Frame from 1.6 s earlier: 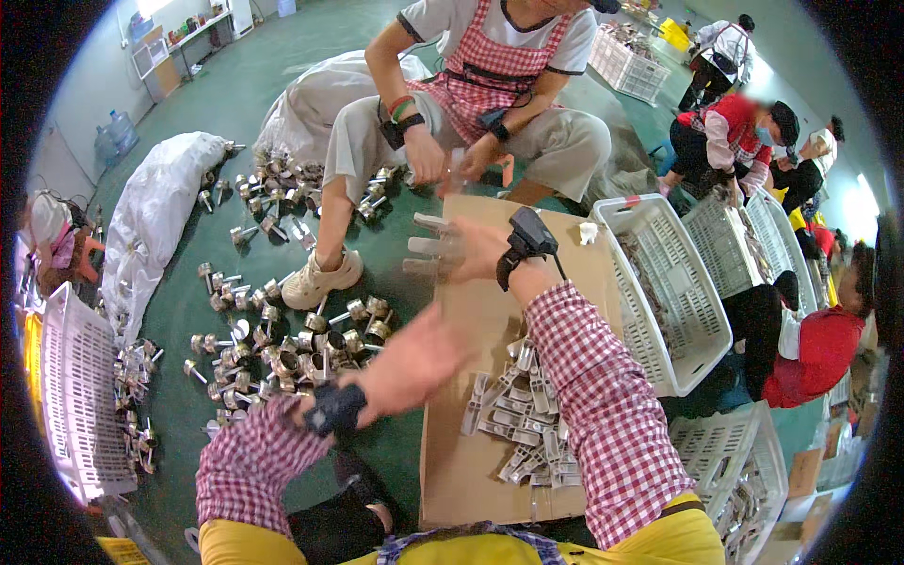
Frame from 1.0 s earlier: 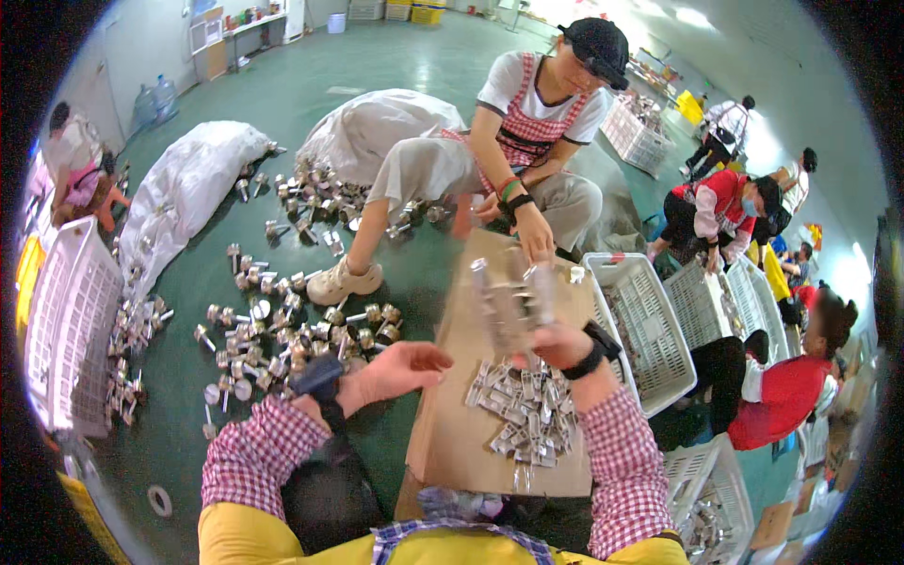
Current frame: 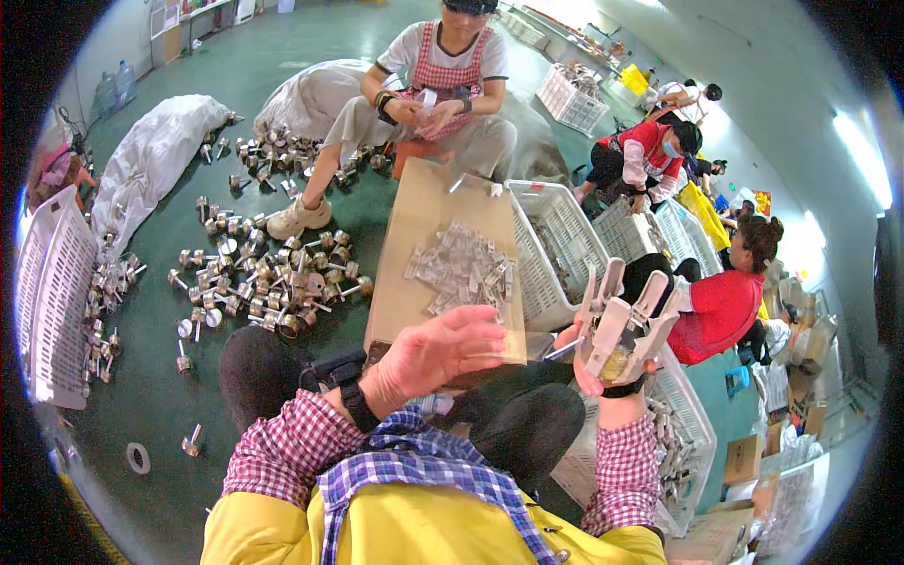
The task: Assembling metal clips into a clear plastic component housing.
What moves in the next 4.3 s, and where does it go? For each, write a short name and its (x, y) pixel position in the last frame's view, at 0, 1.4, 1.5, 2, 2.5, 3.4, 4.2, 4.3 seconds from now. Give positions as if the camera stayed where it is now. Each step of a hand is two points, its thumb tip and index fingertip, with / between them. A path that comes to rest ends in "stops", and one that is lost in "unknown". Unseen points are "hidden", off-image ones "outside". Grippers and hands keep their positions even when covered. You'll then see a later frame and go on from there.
round metal part ringed with clips: (623, 328) (478, 359) (458, 359) (466, 308) (445, 307) (493, 340) (453, 365) (452, 367)
left hand: (460, 337)/(497, 315) (456, 278)/(446, 264) (462, 288)/(454, 274) (432, 273)/(438, 267) (424, 304)/(429, 277) (436, 316)/(432, 281) (435, 360)/(444, 296) (427, 364)/(445, 303)
right hand: (662, 361)/(592, 292) (485, 414)/(469, 329) (458, 419)/(452, 332) (499, 332)/(502, 308) (422, 355)/(465, 297) (499, 389)/(469, 316) (449, 423)/(436, 340) (442, 423)/(429, 346)

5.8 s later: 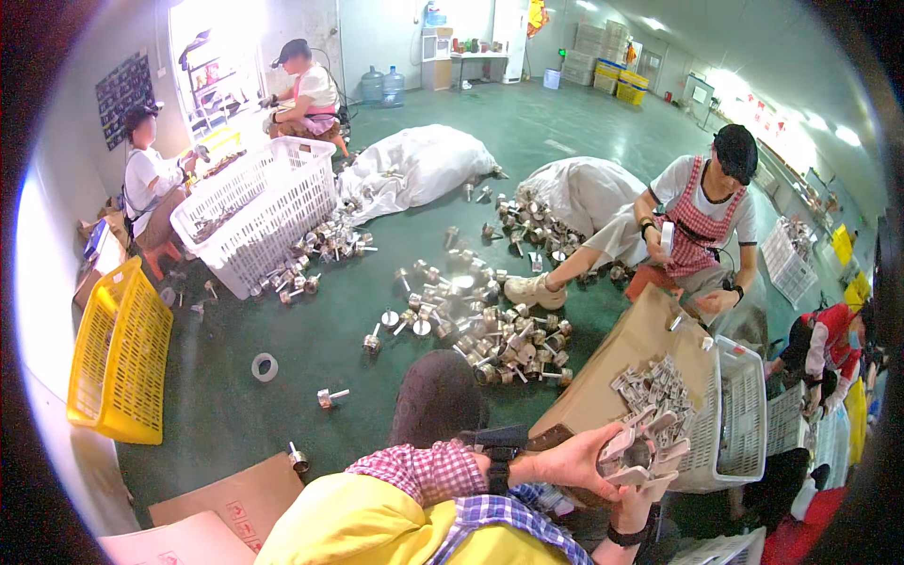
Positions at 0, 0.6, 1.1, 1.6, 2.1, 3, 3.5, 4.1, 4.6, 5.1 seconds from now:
round metal part ringed with clips: (640, 452) (670, 452) outside hidden hidden hidden hidden hidden hidden hidden
clear tape strip: hidden hidden hidden hidden hidden hidden hidden (650, 323) (646, 328) (608, 356)
left hand: (614, 496)/(636, 431) (590, 472)/(608, 449) (568, 472)/(574, 467) (574, 449)/(582, 442) (569, 365)/(581, 351) (559, 408)/(574, 394) (559, 408)/(573, 395) (559, 408)/(576, 395) (554, 408)/(567, 395) (541, 399)/(551, 385)
right hand: (622, 486)/(649, 443) (649, 492)/(662, 469) outside (756, 560)/(760, 546) (699, 368)/(683, 368) (678, 319)/(665, 323) (664, 337)/(649, 340) (636, 332)/(629, 335) (626, 358)/(616, 360) (557, 433)/(545, 433)

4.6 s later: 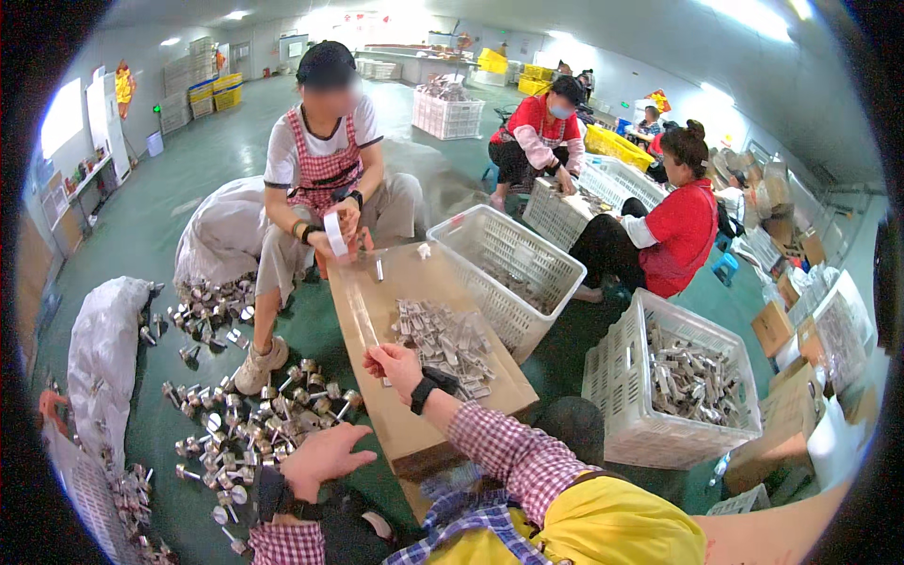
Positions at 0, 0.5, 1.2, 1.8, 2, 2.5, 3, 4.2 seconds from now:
clear tape strip: (359, 308) (357, 364) (358, 367) (353, 352) (350, 353) (352, 363) stops
silver clip: hidden hidden hidden hidden (385, 367) (388, 411) (369, 425) (380, 432)
left hand: (374, 458)/(368, 433) (359, 459)/(350, 436) (374, 449)/(366, 436) (388, 378)/(379, 362) (380, 375)/(372, 363) (368, 416)/(367, 412) (349, 433)/(348, 433) (362, 436)/(361, 438)
right hand: (372, 348)/(366, 358) (403, 455)/(397, 465) (403, 457)/(397, 466) (396, 468)/(391, 474) (393, 468)/(388, 474) (395, 468)/(389, 475) (397, 472)/(391, 477) (402, 471)/(395, 476)

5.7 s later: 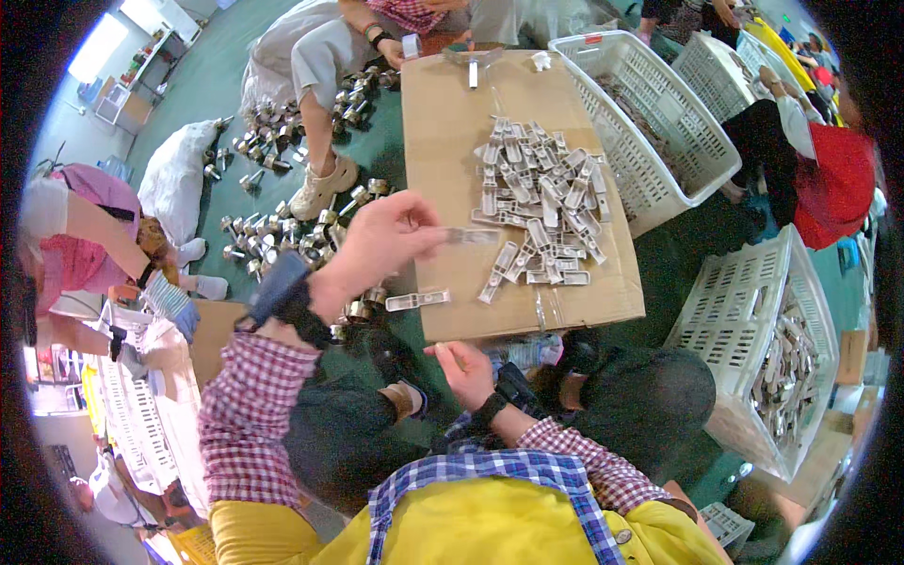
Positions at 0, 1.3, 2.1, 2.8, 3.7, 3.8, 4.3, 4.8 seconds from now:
silver clip: (468, 236) (422, 275) hidden hidden (418, 277) stops
silver clip: hidden (502, 275) (493, 282) (507, 286) (421, 249) (420, 249) (408, 250) (408, 250)
left hand: (441, 235)/(433, 232) (402, 276)/(402, 274) (497, 264)/(510, 253) (483, 268)/(488, 262) (401, 247)/(400, 249) (400, 249)/(399, 251) (390, 218)/(386, 214) (475, 202)/(455, 205)

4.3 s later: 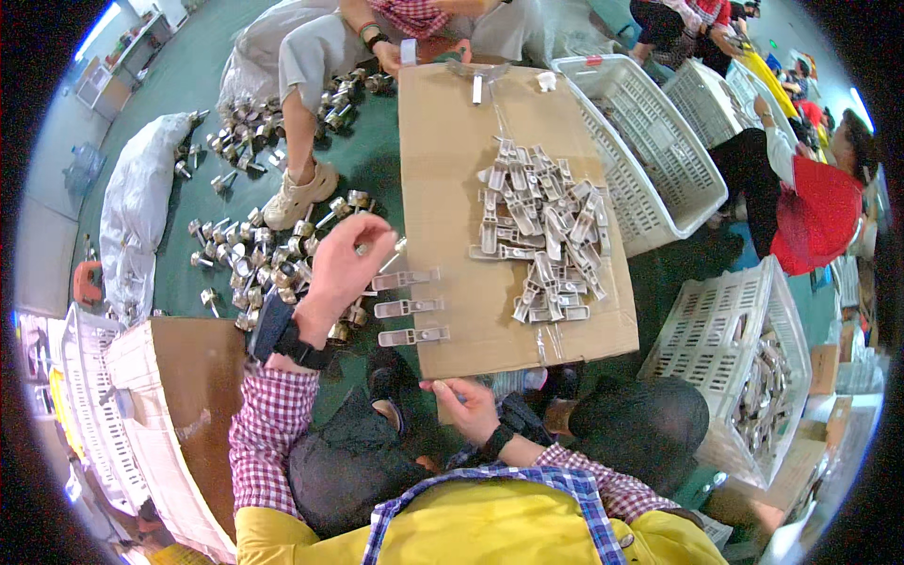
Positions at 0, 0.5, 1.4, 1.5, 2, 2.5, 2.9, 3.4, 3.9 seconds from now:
clear tape strip: (410, 219) (415, 200) (418, 219) (420, 218) (417, 218) (415, 201) (418, 214) stops
silver clip: hidden (498, 234) (416, 249) (418, 247) (415, 247) (409, 248) stops
silver clip: hidden hidden hidden hidden hidden hidden (513, 270) (397, 207) (415, 221)
left hand: (392, 240)/(386, 235) (481, 228)/(457, 229) (393, 249)/(393, 247) (394, 247)/(395, 245) (393, 247)/(389, 245) (482, 250)/(469, 246) (484, 279)/(489, 266) (372, 207)/(375, 204) (390, 221)/(390, 220)

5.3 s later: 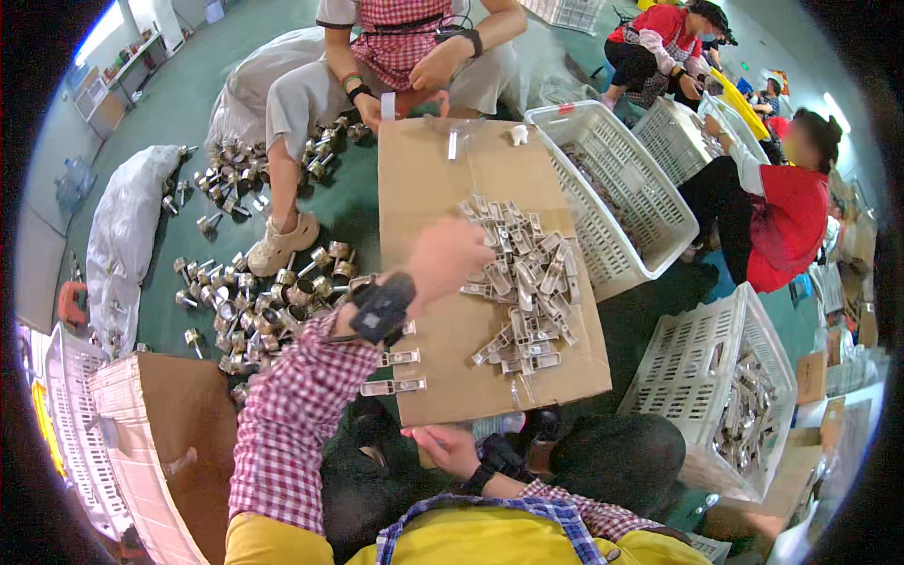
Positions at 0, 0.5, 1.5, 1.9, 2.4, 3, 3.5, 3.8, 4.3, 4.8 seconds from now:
clear tape strip: (388, 254) (393, 266) (389, 271) (390, 271) (391, 271) (391, 272) (392, 271) (392, 272) (391, 279) (391, 284)
silver clip: hidden (381, 280) (381, 280) (381, 280) (381, 280) (390, 280) (394, 271) (397, 275) (405, 275) (413, 274)
left hand: (469, 263)/(483, 258) (505, 311)/(512, 299) (365, 252)/(368, 248) (367, 251)/(370, 248) (370, 252)/(367, 249) (365, 282)/(369, 283) (363, 276)/(364, 272) (366, 277)/(367, 274) (373, 279)/(369, 277) (328, 345)/(312, 338)

